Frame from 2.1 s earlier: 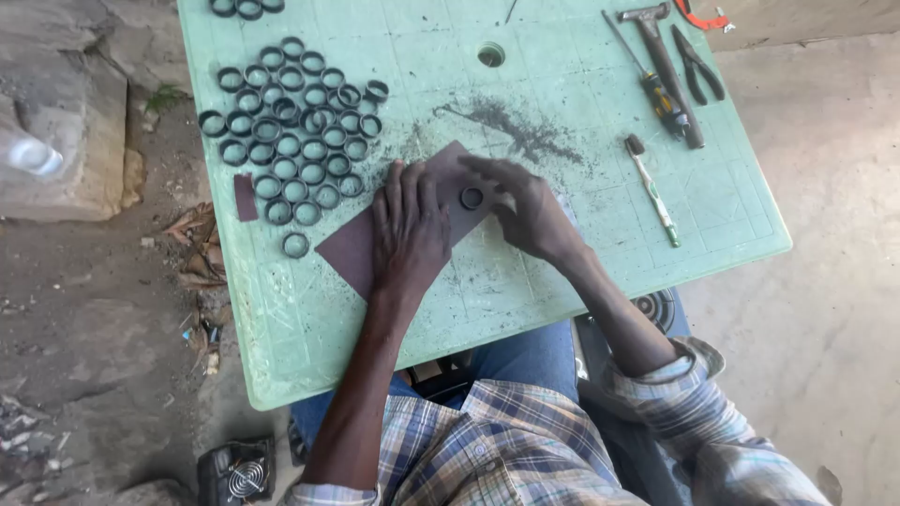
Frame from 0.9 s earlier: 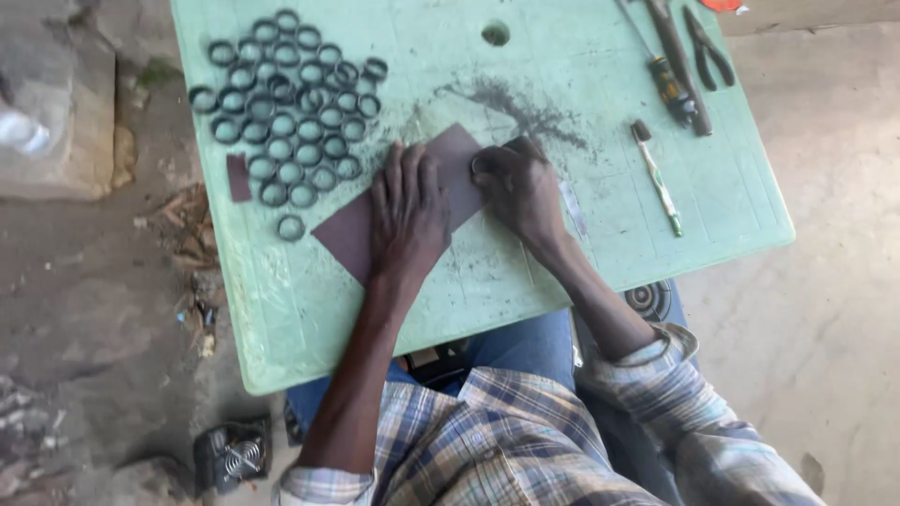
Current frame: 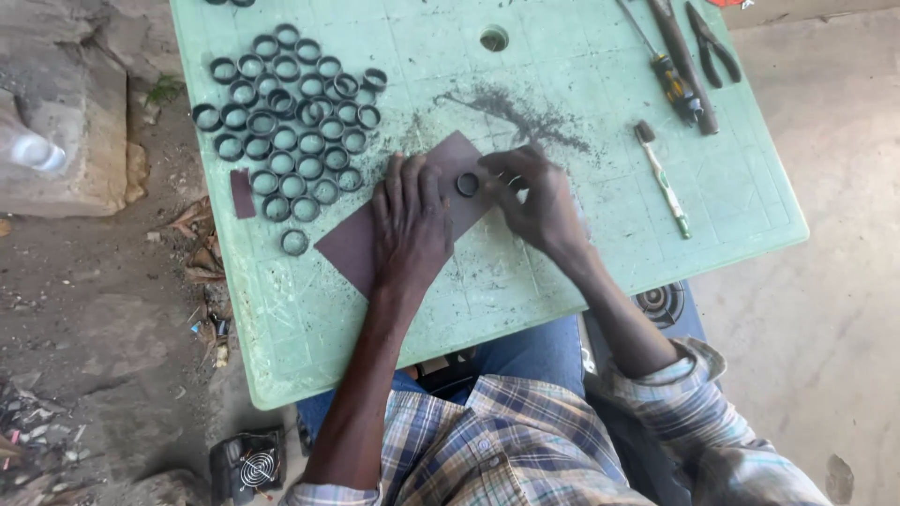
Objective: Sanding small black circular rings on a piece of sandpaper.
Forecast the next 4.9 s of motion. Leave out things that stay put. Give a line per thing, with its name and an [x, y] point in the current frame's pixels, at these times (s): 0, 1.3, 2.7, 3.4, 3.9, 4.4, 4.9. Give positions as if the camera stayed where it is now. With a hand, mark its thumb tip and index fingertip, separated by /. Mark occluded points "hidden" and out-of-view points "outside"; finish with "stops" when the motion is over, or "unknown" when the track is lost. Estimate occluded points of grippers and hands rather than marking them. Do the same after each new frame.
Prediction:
small black ring: [467, 184] [488, 170] [477, 185] [454, 166] [463, 201] hidden hidden
left hand: [448, 205]/[430, 165] [445, 216]/[451, 161] [444, 205]/[429, 169] [437, 212]/[425, 169] [436, 217]/[422, 175] [434, 223]/[426, 179] [446, 208]/[430, 174]
right hand: [490, 184]/[483, 162] [493, 179]/[484, 162] [484, 192]/[468, 177] [459, 171]/[448, 150] [470, 206]/[457, 187] [460, 168]/[459, 157] [454, 128]/[452, 122]

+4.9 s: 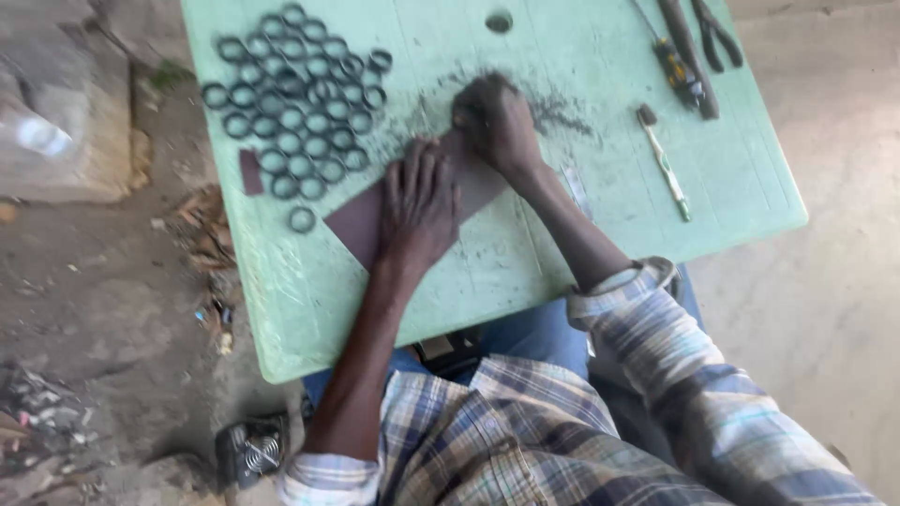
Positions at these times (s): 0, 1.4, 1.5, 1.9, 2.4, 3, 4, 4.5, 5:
small black ring: hidden hidden hidden hidden hidden hidden [487, 121] [486, 156] hidden
left hand: [457, 190]/[442, 156] [449, 211]/[440, 172] [456, 197]/[441, 166] [457, 199]/[442, 172] [462, 200]/[446, 168] [460, 199]/[444, 171] [459, 191]/[440, 157] stops
right hand: [467, 110]/[465, 104] [469, 156]/[489, 150] [463, 130]/[480, 125] [463, 134]/[484, 131] [474, 163]/[500, 161] [476, 148]/[496, 148] [487, 115]/[490, 125] [487, 160]/[492, 137] [474, 168]/[492, 158]

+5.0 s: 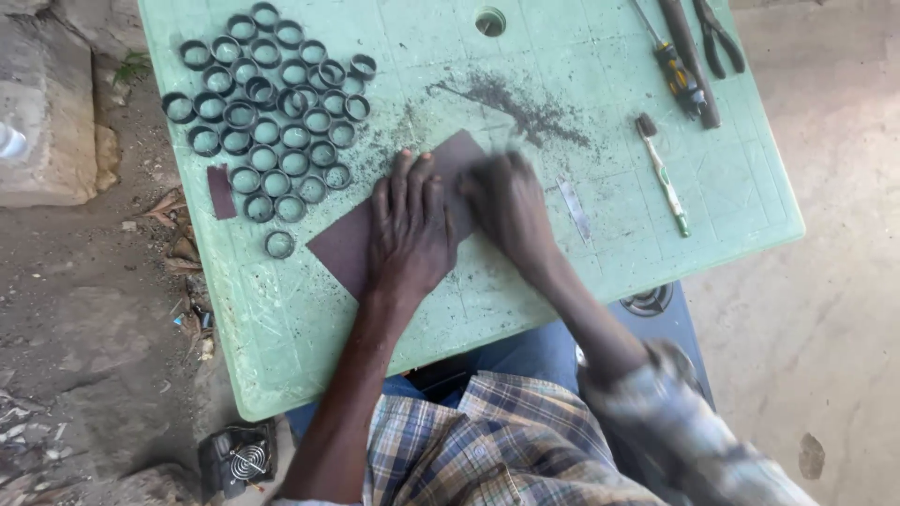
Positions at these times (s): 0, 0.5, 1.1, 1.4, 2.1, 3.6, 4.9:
small black ring: hidden hidden hidden [476, 169] [477, 203] [482, 137] [488, 172]
right hand: [467, 186]/[486, 176] [461, 181]/[487, 172] [459, 138]/[469, 120] [489, 167]/[490, 127] [474, 203]/[483, 185] [519, 136]/[514, 114] [491, 175]/[489, 154]

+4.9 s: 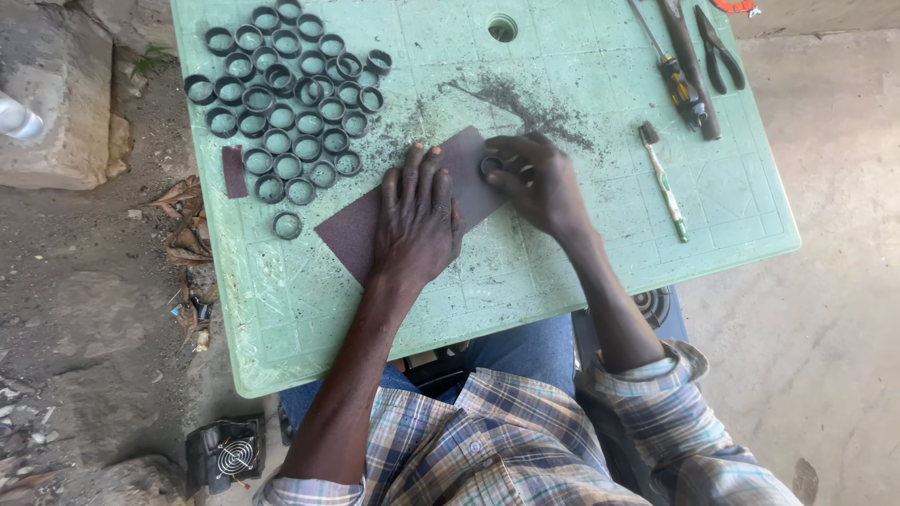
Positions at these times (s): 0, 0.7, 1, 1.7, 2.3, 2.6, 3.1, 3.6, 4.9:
small black ring: [491, 167] hidden hidden hidden hidden hidden hidden [480, 183] [490, 189]
right hand: [494, 170]/[493, 150] [475, 168]/[491, 154] [478, 180]/[486, 168] [470, 161]/[494, 152] [498, 165]/[492, 169] [481, 159]/[500, 160] [479, 185]/[473, 181] [483, 189]/[490, 172] [487, 188]/[484, 182]

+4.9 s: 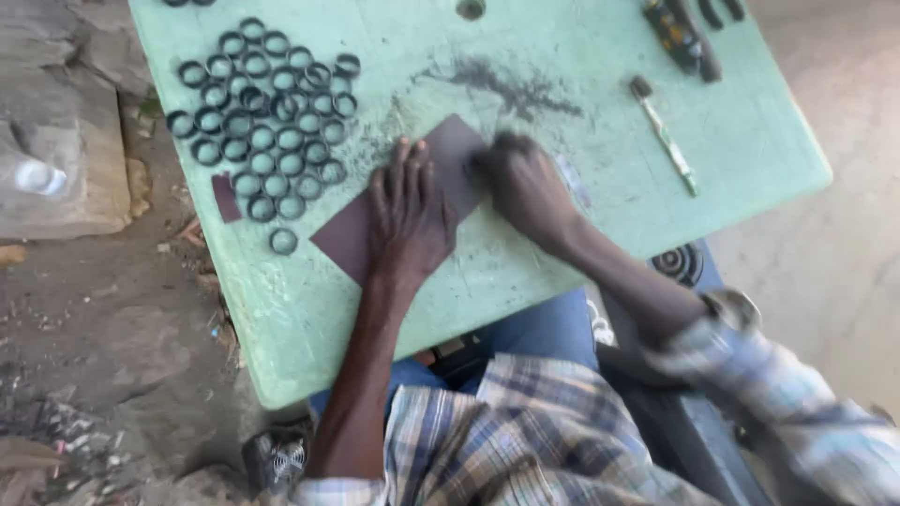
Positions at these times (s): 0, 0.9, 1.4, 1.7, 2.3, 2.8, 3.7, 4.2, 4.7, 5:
small black ring: [477, 169] [489, 173] [498, 186] [491, 184] [502, 194] [500, 188] [490, 182] [497, 182] [497, 185] [503, 187]
thin metal cutter blade: [572, 183] [569, 167] [567, 159] [566, 165] [517, 192] [511, 191] [504, 186] [504, 185] [511, 191] [512, 181]
left hand: [445, 199]/[422, 157] [499, 194]/[485, 157] [504, 206]/[497, 169] [497, 207]/[486, 169] [501, 206]/[504, 172] [506, 203]/[502, 174] [490, 189]/[495, 168] [502, 198]/[498, 168] [510, 202]/[504, 168] [496, 183]/[506, 173]
right hand: [474, 168]/[471, 163] [557, 157]/[559, 140] [579, 160]/[583, 164] [569, 169]/[571, 159] [515, 196]/[521, 189] [514, 191]/[521, 188] [511, 191]/[518, 184] [504, 193]/[514, 189] [514, 196]/[521, 189] [519, 183]/[529, 183]

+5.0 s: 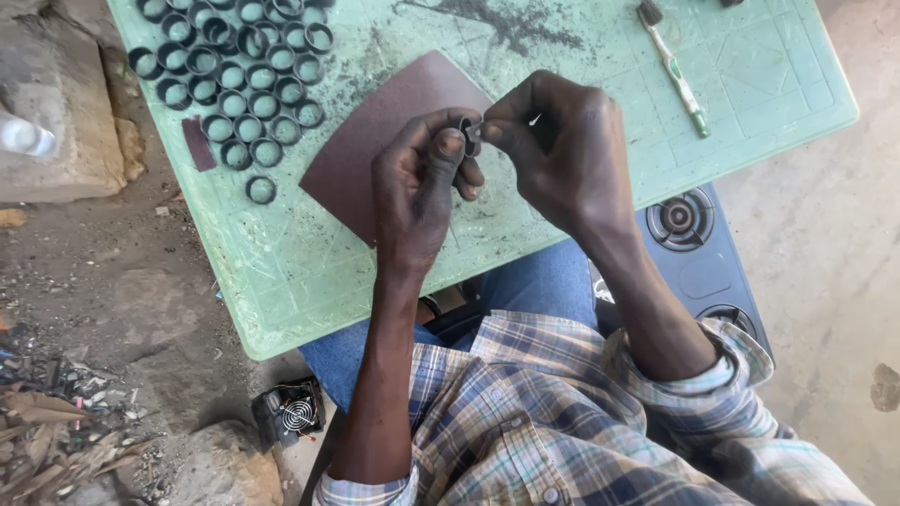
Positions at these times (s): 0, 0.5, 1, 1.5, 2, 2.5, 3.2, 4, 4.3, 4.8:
small black ring: [470, 136] [472, 139] [443, 127] [444, 126] [439, 130] [435, 132] [443, 127] [437, 124] stops
thin metal cutter blade: [481, 129] [478, 126] [516, 107] [451, 121] [478, 107] stops
left hand: [458, 131]/[476, 121] [460, 128]/[478, 123] [437, 143]/[437, 98] [448, 150]/[440, 113] [439, 149]/[433, 109] [437, 148]/[431, 109] [443, 143]/[437, 106] [435, 143]/[428, 102] stops
right hand: [491, 132]/[502, 131] [487, 131]/[501, 130] [520, 121]/[527, 114] [466, 126]/[482, 124] [486, 121]/[503, 121] [486, 119]/[505, 122] [494, 116]/[510, 118] [488, 116]/[506, 119] stops

